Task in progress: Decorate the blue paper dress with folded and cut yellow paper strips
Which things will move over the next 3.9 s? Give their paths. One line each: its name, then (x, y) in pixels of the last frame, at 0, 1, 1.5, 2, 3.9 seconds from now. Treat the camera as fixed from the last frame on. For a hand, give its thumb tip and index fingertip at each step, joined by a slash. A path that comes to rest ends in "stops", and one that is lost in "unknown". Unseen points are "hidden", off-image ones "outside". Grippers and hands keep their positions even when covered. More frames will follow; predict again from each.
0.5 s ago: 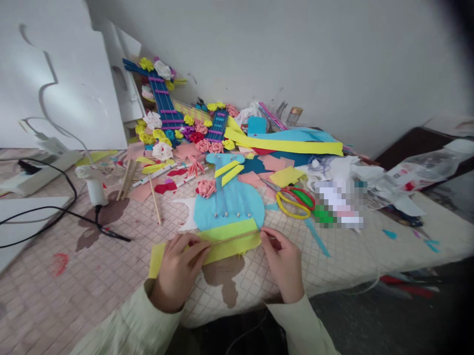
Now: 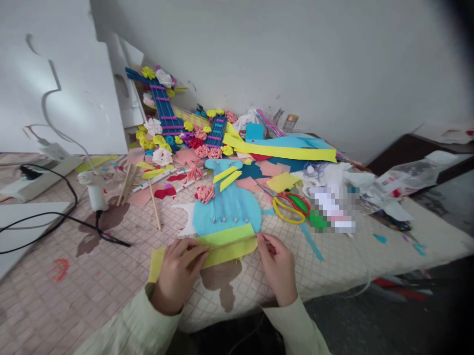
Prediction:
thin wooden stick: (225, 244) (225, 242) (228, 245) (225, 244) (227, 230)
white pen: (152, 181) (152, 181) (152, 181) (152, 181) (142, 159)
left hand: (205, 254)/(208, 251) (208, 253)/(215, 246) (205, 256)/(213, 251) (200, 255)/(210, 247) (132, 172)/(133, 169)
right hand: (260, 238)/(256, 236) (256, 237)/(253, 238) (292, 210)/(289, 207) (283, 204)/(285, 194) (246, 226)/(241, 231)

